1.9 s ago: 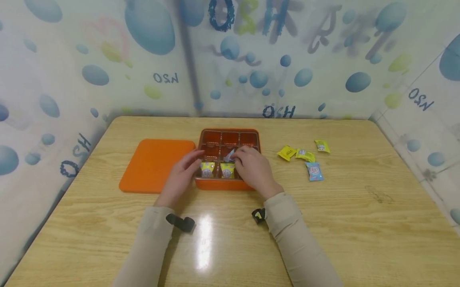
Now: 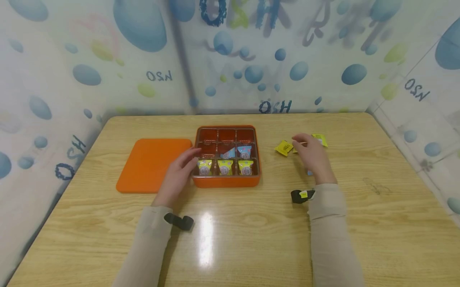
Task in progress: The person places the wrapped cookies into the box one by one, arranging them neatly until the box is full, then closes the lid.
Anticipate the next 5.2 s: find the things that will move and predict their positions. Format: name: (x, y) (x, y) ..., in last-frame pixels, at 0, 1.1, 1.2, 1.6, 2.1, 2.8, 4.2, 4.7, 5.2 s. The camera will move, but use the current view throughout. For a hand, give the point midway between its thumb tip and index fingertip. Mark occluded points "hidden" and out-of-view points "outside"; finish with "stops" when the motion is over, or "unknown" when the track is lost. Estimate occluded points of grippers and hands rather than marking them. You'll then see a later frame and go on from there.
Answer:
blue wrapped cookie: (310, 171) (299, 165) (299, 165) (296, 165) (294, 162) (281, 157) (270, 144) (254, 144) (238, 147)
yellow wrapped cookie: (284, 147) (281, 147) (279, 147) (276, 145) stops
right hand: (289, 139) (296, 157) (295, 157) (291, 158) (289, 156) (278, 152) (265, 142) (253, 137) (239, 145)

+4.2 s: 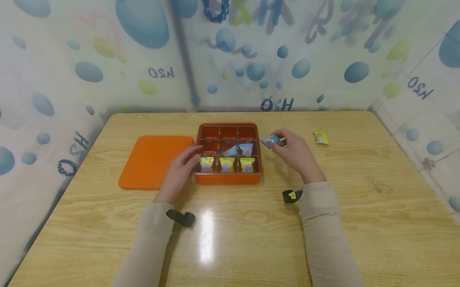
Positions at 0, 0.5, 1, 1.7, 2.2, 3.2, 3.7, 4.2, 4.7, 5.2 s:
blue wrapped cookie: (272, 141) (257, 141) (241, 145) (222, 149) (220, 148) (212, 144) (209, 148) (206, 151) stops
right hand: (266, 140) (255, 135) (241, 143) (222, 151) (220, 150) (211, 145) (208, 149) (206, 153) (202, 154) (200, 157)

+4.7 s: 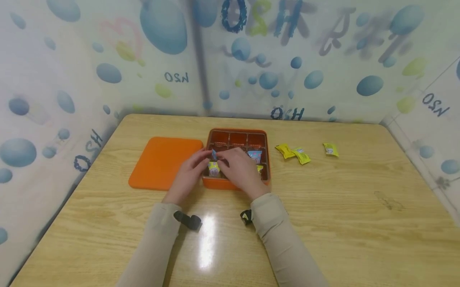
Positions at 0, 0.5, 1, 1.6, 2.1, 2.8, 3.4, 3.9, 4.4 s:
right hand: (213, 158) (211, 160) (212, 160) (223, 153) (239, 146) (263, 141) (279, 140) (289, 142) (286, 149)

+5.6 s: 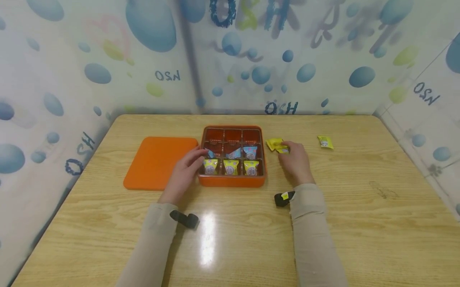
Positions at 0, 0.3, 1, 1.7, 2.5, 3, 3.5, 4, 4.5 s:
yellow wrapped cookie: (282, 148) (284, 146) (284, 150) (286, 143) (286, 138) (286, 133) (284, 131) (282, 132) (276, 130)
right hand: (278, 149) (279, 146) (278, 144) (282, 138) (285, 134) (286, 133) (287, 133) (284, 136) (278, 132)

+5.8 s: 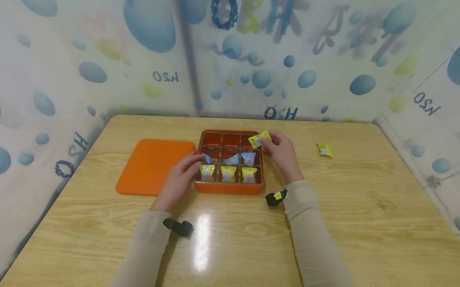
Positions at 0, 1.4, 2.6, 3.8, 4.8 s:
yellow wrapped cookie: (259, 140) (254, 142) (250, 147) stops
right hand: (258, 135) (250, 140) (248, 146) stops

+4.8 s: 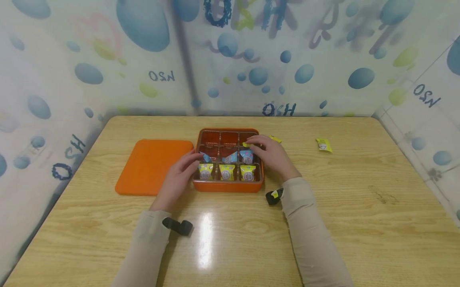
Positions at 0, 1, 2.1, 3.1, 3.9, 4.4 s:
yellow wrapped cookie: (275, 139) (275, 139) (268, 144) (269, 148) stops
right hand: (244, 144) (258, 134) (259, 140) (268, 146) (264, 148) (265, 150)

